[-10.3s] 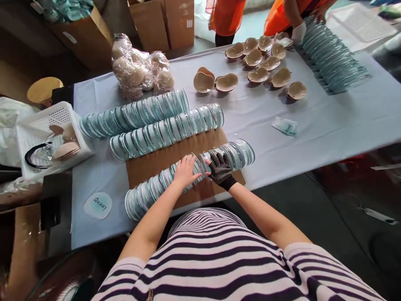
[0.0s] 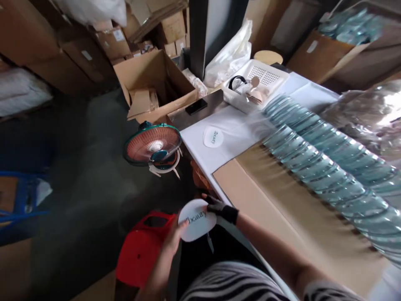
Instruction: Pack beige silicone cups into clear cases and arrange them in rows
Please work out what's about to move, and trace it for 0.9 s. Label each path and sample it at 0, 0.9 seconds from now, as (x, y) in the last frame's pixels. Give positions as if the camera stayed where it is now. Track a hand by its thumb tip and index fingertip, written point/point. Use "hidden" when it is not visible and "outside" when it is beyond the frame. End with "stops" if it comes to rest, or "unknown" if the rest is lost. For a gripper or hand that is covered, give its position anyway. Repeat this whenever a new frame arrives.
stack of white oval beauty cards: (197, 220) (214, 137)
left hand: (187, 221)/(186, 210) (211, 133)/(209, 129)

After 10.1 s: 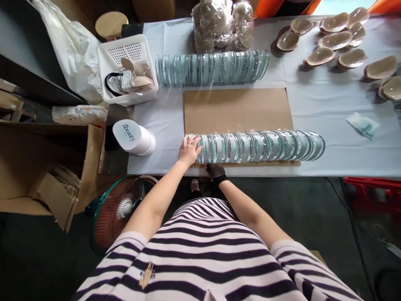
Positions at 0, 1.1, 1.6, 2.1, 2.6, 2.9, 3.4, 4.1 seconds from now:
left hand: (201, 148)/(201, 140) (215, 153)/(214, 141) (228, 153)/(227, 140) (228, 155)/(227, 140) (230, 156)/(228, 140) (239, 153)/(239, 139) stops
right hand: (206, 169)/(205, 168) (217, 170)/(215, 167) (229, 139)/(229, 138) (230, 166)/(229, 167) (239, 162)/(236, 160) (241, 138)/(240, 136) (241, 167)/(239, 167) (244, 150)/(243, 149)

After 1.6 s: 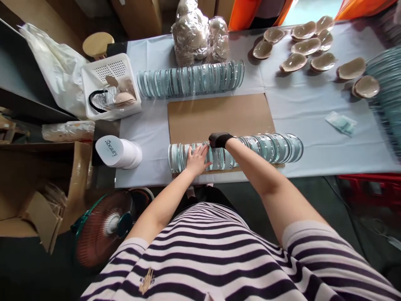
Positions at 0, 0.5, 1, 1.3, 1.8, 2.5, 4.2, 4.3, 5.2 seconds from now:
left hand: (210, 159)/(209, 146) (211, 161)/(209, 146) (212, 161)/(210, 146) (222, 157)/(221, 144) (221, 158)/(219, 144) (221, 157)/(219, 144) (221, 159)/(219, 144) (227, 160)/(225, 143) (234, 157)/(234, 144)
right hand: (211, 145)/(212, 143) (215, 171)/(215, 171) (222, 167)/(221, 164) (222, 143)/(223, 141) (226, 171)/(224, 171) (225, 155)/(226, 153) (219, 172)/(219, 174) (228, 167)/(229, 171) (237, 166)/(235, 165)

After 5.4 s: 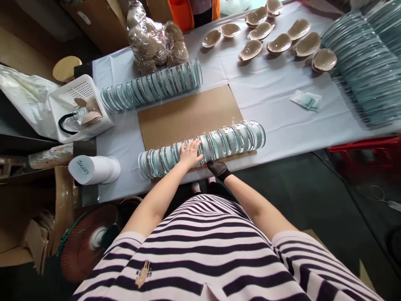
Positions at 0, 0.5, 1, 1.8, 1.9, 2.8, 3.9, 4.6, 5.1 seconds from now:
row of clear teal-rimmed cases: (202, 150) (200, 150) (201, 149) (200, 151) (192, 153) (200, 151) stops
right hand: (209, 166)/(207, 165) (216, 132)/(214, 128) (220, 152)/(219, 152) (225, 130)/(222, 127) unknown

